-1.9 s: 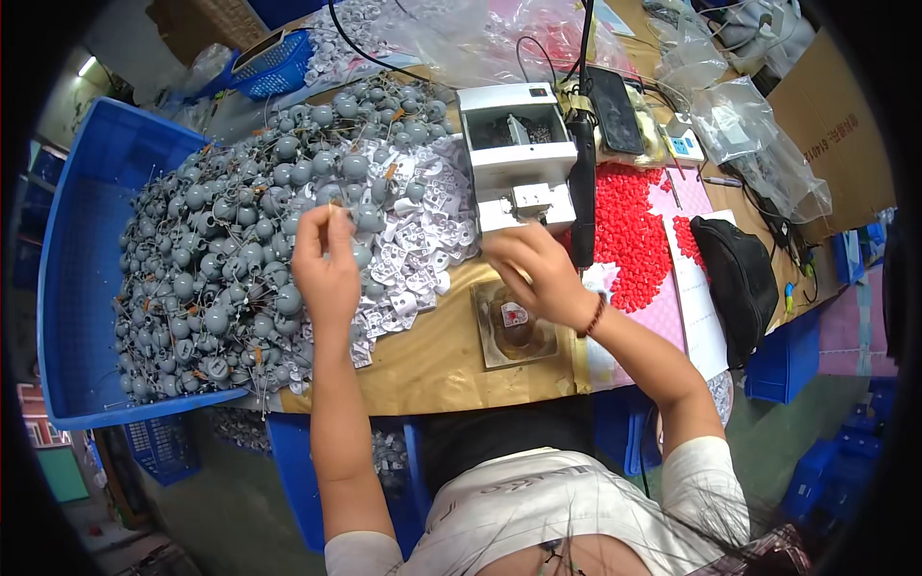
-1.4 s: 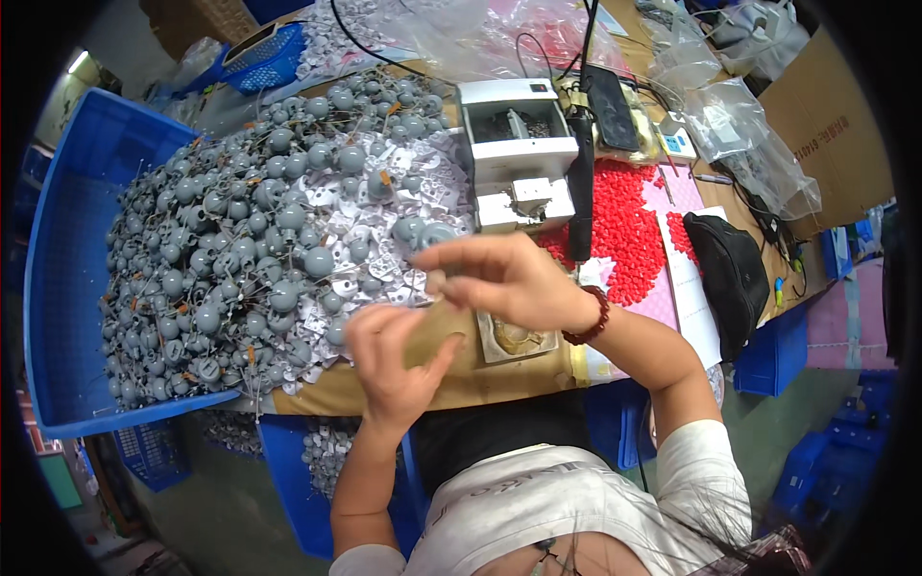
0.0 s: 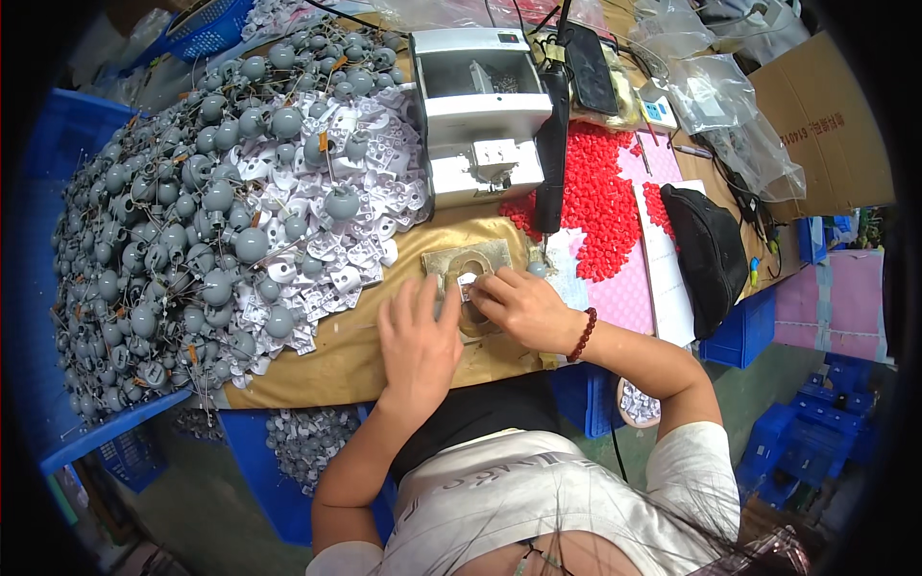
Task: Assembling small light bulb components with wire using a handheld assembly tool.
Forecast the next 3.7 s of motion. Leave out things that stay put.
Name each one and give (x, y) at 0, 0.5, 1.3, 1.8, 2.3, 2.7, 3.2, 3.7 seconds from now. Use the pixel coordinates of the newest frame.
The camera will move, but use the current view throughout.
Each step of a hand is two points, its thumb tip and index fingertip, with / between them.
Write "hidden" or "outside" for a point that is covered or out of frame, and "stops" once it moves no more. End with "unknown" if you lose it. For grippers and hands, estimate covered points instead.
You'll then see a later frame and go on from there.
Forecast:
black electric screwdriver: (552, 151) (552, 151) (552, 151) (552, 151) (674, 145) (526, 59) (539, 186) (536, 215)
grey ball parts with wire: (536, 268) (527, 281) (475, 274) (475, 280) (476, 279) (477, 278) (477, 287) (472, 289)
left hand: (450, 331)/(455, 293) (465, 319)/(466, 288) (463, 317)/(464, 299) (467, 298)/(467, 267) (468, 300)/(468, 272) (470, 298)/(469, 271) (466, 300)/(465, 270) (468, 298)/(463, 280)
right hand: (491, 318)/(479, 299) (542, 290)/(528, 263) (479, 288)/(482, 260) (497, 245)/(504, 216) (573, 146)/(630, 105) (475, 86)/(490, 65) (470, 243)/(488, 160) (468, 261)/(483, 186)

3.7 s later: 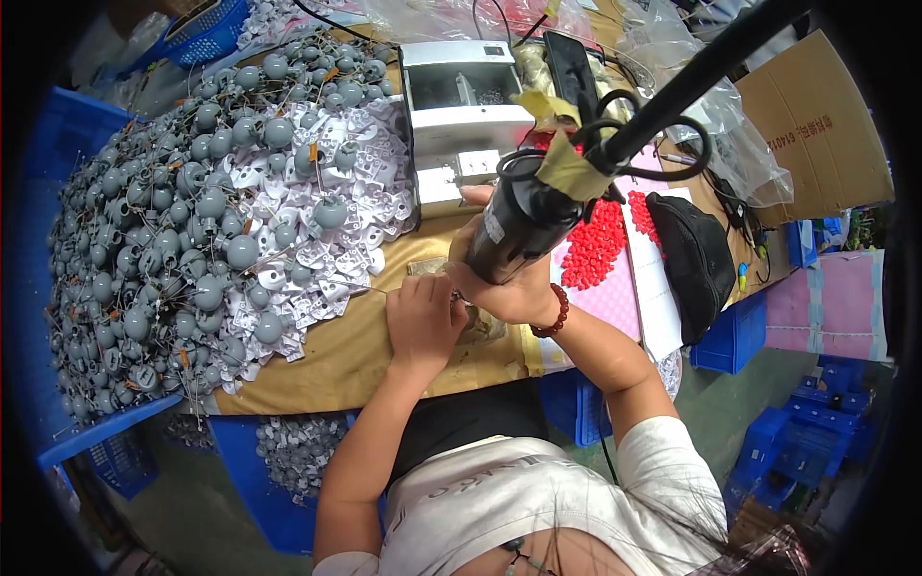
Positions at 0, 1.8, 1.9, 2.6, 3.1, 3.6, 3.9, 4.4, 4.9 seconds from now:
black electric screwdriver: (519, 223) (538, 165) stops
small white plastic plate: hidden (454, 300) (454, 300) (459, 300) (412, 395) hidden hidden hidden hidden
grey ball parts with wire: (458, 297) (459, 292) (459, 292) (462, 284) (416, 393) hidden hidden hidden hidden
small white plastic plate: hidden hidden hidden hidden hidden (351, 317) (356, 336) (456, 297) (448, 294)
left hand: (454, 306)/(450, 288) (454, 310)/(450, 288) (454, 310)/(450, 288) (458, 307)/(454, 284) (399, 415)/(402, 395) (352, 353)/(353, 335) (358, 350)/(359, 337) (462, 310)/(450, 283) (357, 204)/(341, 181)
right hand: (453, 269)/(467, 195) (457, 263)/(456, 266) (455, 261)/(454, 266) (468, 221)/(457, 229) (526, 251)/(516, 247) (553, 238)/(554, 234) (560, 237)/(566, 232) (476, 300)/(480, 291) (463, 314)/(456, 300)

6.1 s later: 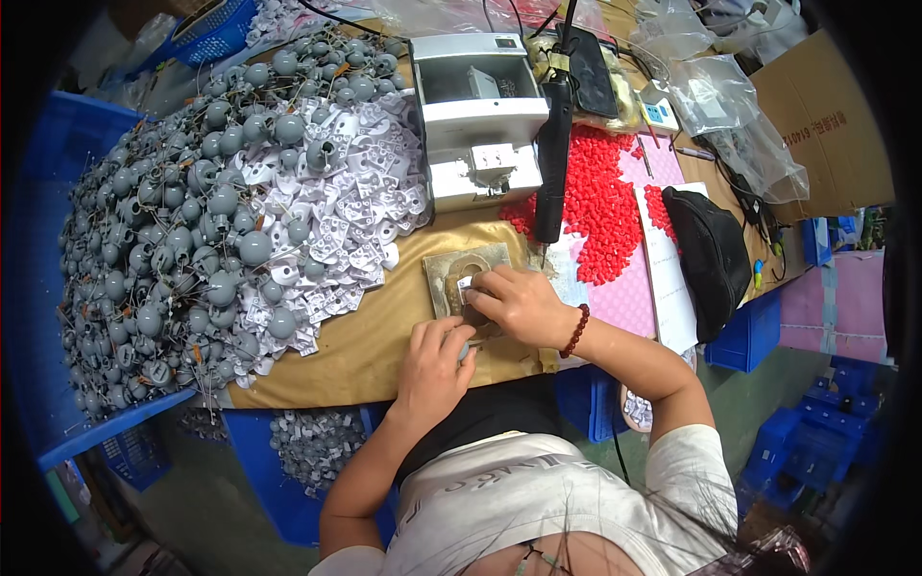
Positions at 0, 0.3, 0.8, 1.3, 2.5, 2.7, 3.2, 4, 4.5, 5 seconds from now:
black electric screwdriver: (552, 158) (552, 158) (552, 158) (552, 158) (552, 158) (552, 158) (609, 147) (537, 152) (538, 220) (548, 269)
grey ball parts with wire: (465, 350) (460, 346) (493, 318) (524, 292) (473, 273) (477, 272) (476, 283) (479, 283) (475, 292) (473, 282)
left hand: (469, 353)/(468, 331) (464, 349)/(465, 328) (456, 333)/(464, 299) (459, 325)/(470, 292) (462, 317)/(466, 292) (474, 306)/(472, 275) (467, 301)/(469, 277) stops
right hand: (484, 314)/(476, 299) (484, 318)/(480, 303) (491, 324)/(476, 303) (532, 300)/(526, 277) (471, 288)/(483, 261) (478, 281)/(487, 245) (561, 162)/(608, 124) (470, 208)/(486, 143) (473, 266)/(480, 204) (473, 295)/(473, 255)

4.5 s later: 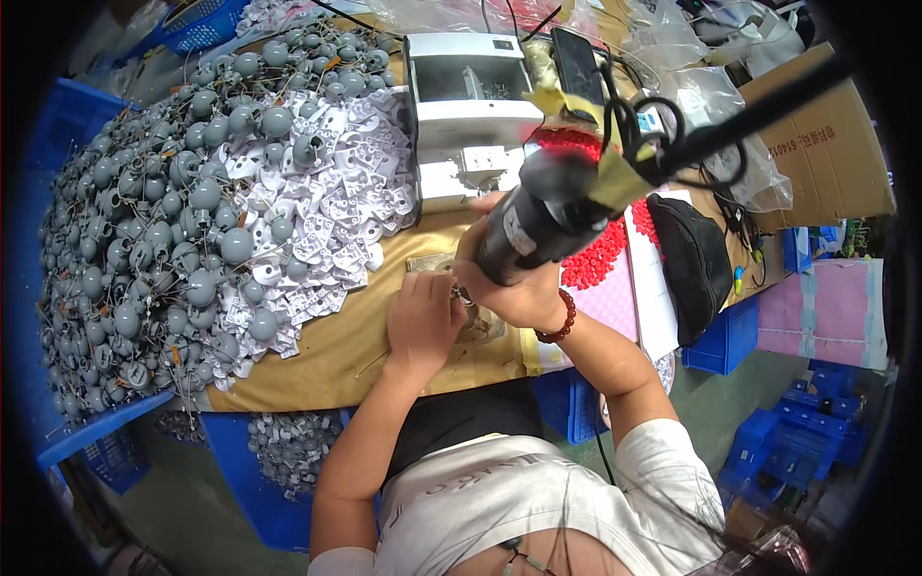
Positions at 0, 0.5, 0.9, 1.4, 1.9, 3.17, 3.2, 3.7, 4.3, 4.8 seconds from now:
black electric screwdriver: (530, 223) (538, 273) (575, 171) (541, 158) stops
left hand: (451, 304)/(451, 280) (453, 302)/(451, 277) (453, 301)/(446, 275) (454, 305)/(448, 278) (452, 305)/(449, 281) (331, 441)/(325, 412) (332, 428)/(326, 399) (379, 216)/(378, 188) (391, 231)/(402, 194) (285, 130)/(278, 94)
right hand: (462, 268)/(472, 206) (460, 297)/(464, 257) (520, 196)/(533, 183) (473, 266)/(471, 258) (459, 245)/(459, 249) (557, 249)/(554, 237) (556, 250)/(552, 239) (561, 244)/(561, 234) (467, 312)/(461, 297) (470, 308)/(461, 288)

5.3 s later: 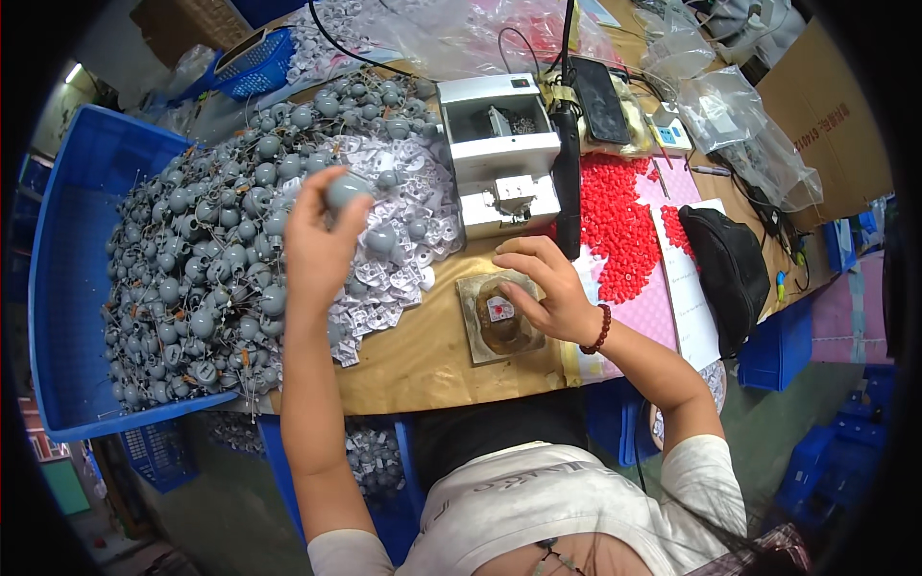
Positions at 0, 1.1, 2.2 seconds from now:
grey ball parts with wire: (347, 194) (484, 363) (557, 290)
left hand: (346, 196)/(339, 168) (494, 374)/(479, 350) (487, 345)/(498, 312)
right hand: (504, 287)/(497, 261) (518, 325)/(499, 308) (551, 300)/(548, 283)

